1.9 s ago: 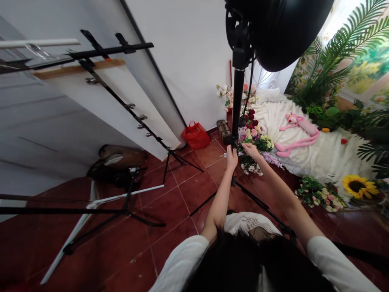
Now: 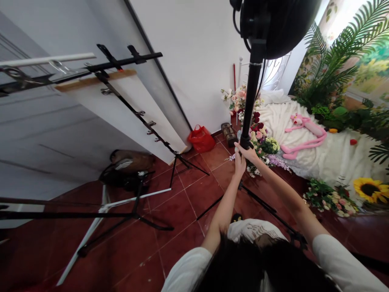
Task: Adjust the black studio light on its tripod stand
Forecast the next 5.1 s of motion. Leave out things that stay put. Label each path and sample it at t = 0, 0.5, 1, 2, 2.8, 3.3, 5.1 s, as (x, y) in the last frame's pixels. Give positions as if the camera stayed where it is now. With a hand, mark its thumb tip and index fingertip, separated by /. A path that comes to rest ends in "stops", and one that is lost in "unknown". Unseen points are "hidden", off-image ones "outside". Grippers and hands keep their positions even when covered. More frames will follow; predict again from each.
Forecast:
black dome-reflector studio light on tripod stand: (250, 105) (250, 98) (251, 99) (250, 106) (250, 106) (251, 105) (251, 110)
right hand: (235, 143)/(238, 143) (235, 128)/(239, 132) (238, 143)/(242, 134) (251, 156)/(248, 148) (250, 147)/(246, 145) (248, 144)/(251, 147) (248, 148)/(244, 152)

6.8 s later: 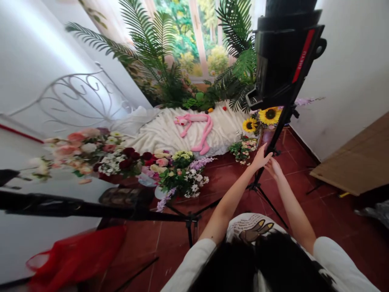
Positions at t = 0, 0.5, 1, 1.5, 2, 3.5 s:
left hand: (272, 153)/(268, 144) (274, 140)/(275, 138) (274, 140)/(276, 143) (274, 140)/(275, 144) (274, 140)/(275, 144) (275, 141)/(274, 139)
right hand: (267, 156)/(269, 157) (279, 152)/(275, 153) (280, 151)/(279, 153) (278, 151)/(279, 150) (277, 149)/(280, 150) (270, 129)/(271, 132)

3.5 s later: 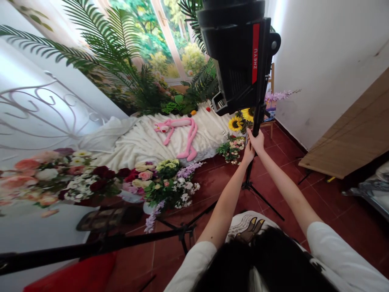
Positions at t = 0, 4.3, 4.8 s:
black red-striped LED light on tripod stand: (260, 109) (257, 128) (256, 129)
right hand: (248, 129)/(250, 132) (258, 154)/(261, 152) (259, 150)/(261, 158)

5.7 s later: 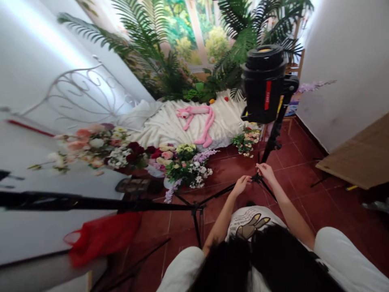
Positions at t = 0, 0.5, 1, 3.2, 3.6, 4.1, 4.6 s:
black dome-reflector studio light on tripod stand: (79, 203) (79, 203) (22, 191) (31, 175) (29, 177) (29, 175) (22, 176)
left hand: (249, 176)/(251, 178) (154, 204)/(155, 205) (119, 204)/(131, 198) (126, 199)/(134, 195) stops
right hand: (256, 162)/(258, 168) (229, 182)/(232, 184) (210, 188)/(214, 190) (122, 197)/(136, 196) (137, 196)/(138, 193) (130, 186)/(136, 192) unknown

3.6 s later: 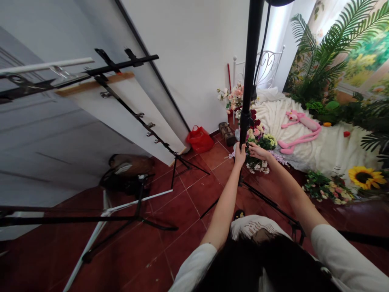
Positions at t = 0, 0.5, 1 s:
right hand: (247, 147)/(247, 146) (248, 139)/(247, 144) unknown

